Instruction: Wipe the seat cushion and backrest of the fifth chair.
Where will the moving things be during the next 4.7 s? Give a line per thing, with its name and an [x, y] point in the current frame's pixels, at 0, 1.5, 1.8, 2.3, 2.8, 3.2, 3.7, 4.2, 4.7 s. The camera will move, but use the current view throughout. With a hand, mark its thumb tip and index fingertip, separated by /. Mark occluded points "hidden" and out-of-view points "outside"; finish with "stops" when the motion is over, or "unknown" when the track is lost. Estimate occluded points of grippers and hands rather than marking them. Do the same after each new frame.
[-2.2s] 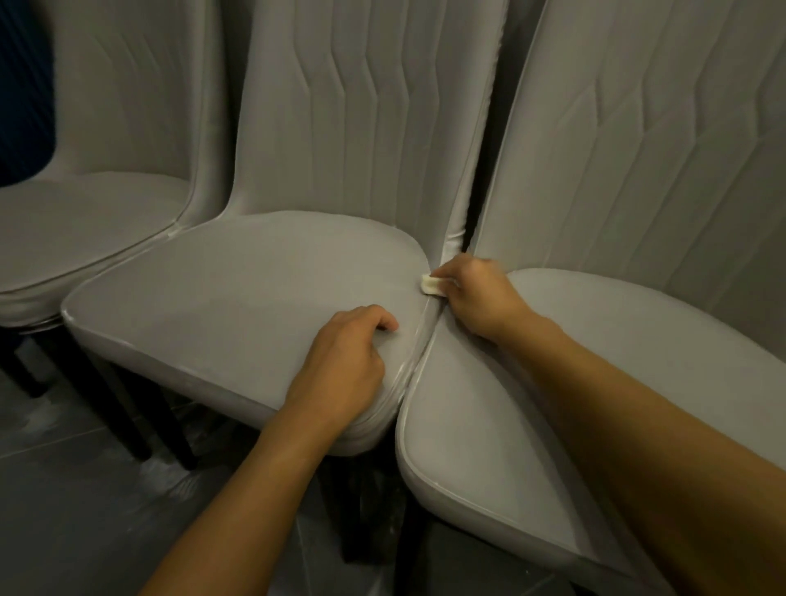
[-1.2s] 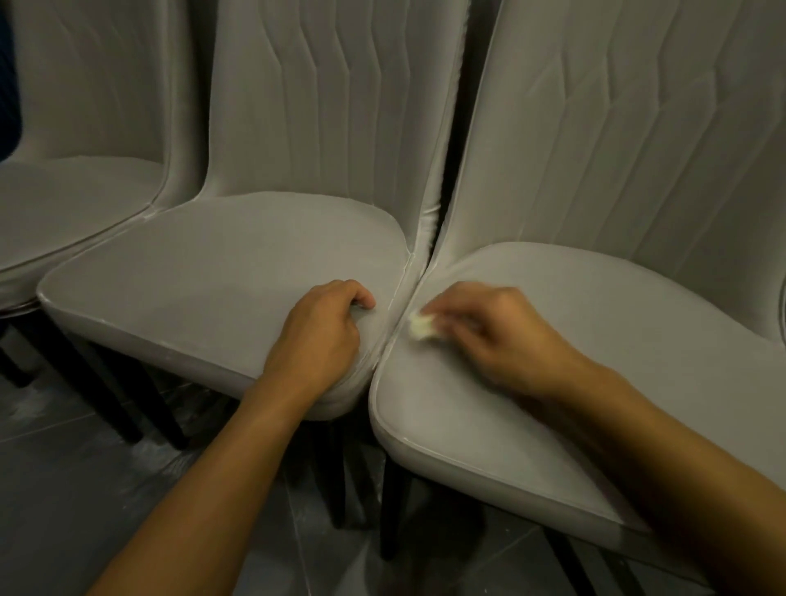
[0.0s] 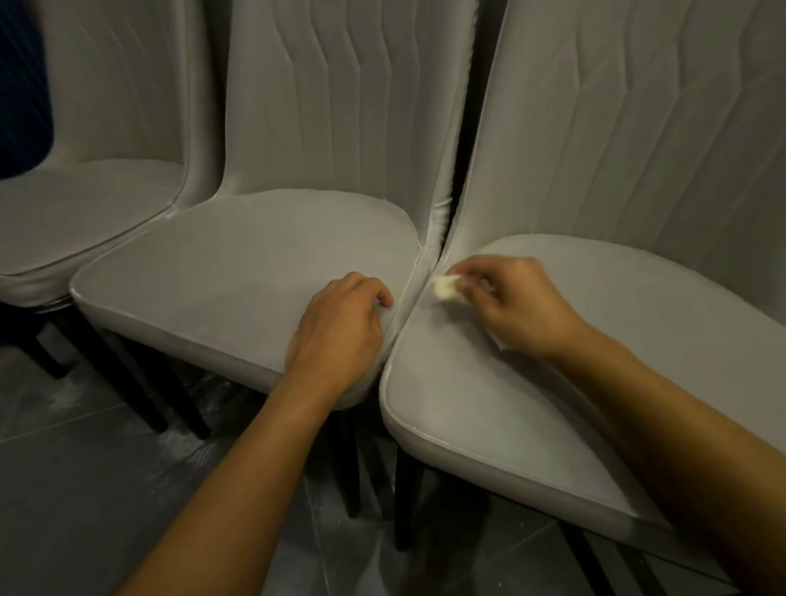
pale yellow rag: [447, 288] [399, 418] [531, 352] outside [737, 365] [740, 398] [567, 490] [466, 250] [466, 272]
left hand: [361, 307]/[386, 303] [368, 303]/[385, 304] [409, 308]/[414, 296] [699, 444]/[696, 409] [709, 443]/[710, 407] [706, 443]/[705, 404] [504, 331]/[513, 323] [432, 312]/[438, 300] [421, 310]/[434, 303]
right hand: [463, 282]/[446, 281] [417, 402]/[391, 400] [550, 354]/[530, 345] outside [767, 377]/[739, 365] [738, 391]/[707, 376] [619, 455]/[580, 427] [476, 258]/[472, 263] [478, 282]/[467, 273]

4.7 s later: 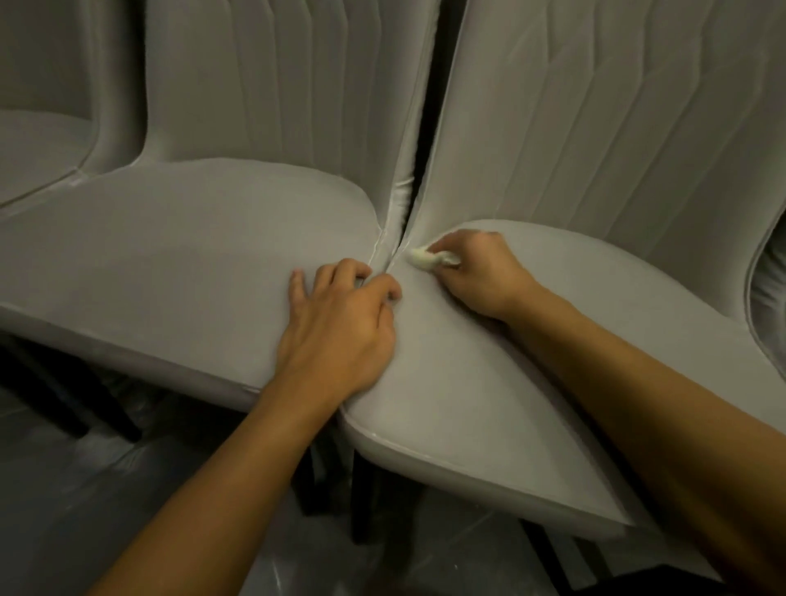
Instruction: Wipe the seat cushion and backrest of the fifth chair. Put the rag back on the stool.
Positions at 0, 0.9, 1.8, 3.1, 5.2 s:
pale yellow rag: [429, 258] [527, 361] [604, 342] hidden hidden
left hand: [381, 300]/[395, 292] [471, 352]/[501, 300] [507, 323]/[505, 309] unknown
right hand: [442, 270]/[430, 259] [498, 395]/[503, 323] [703, 284]/[663, 291] unknown

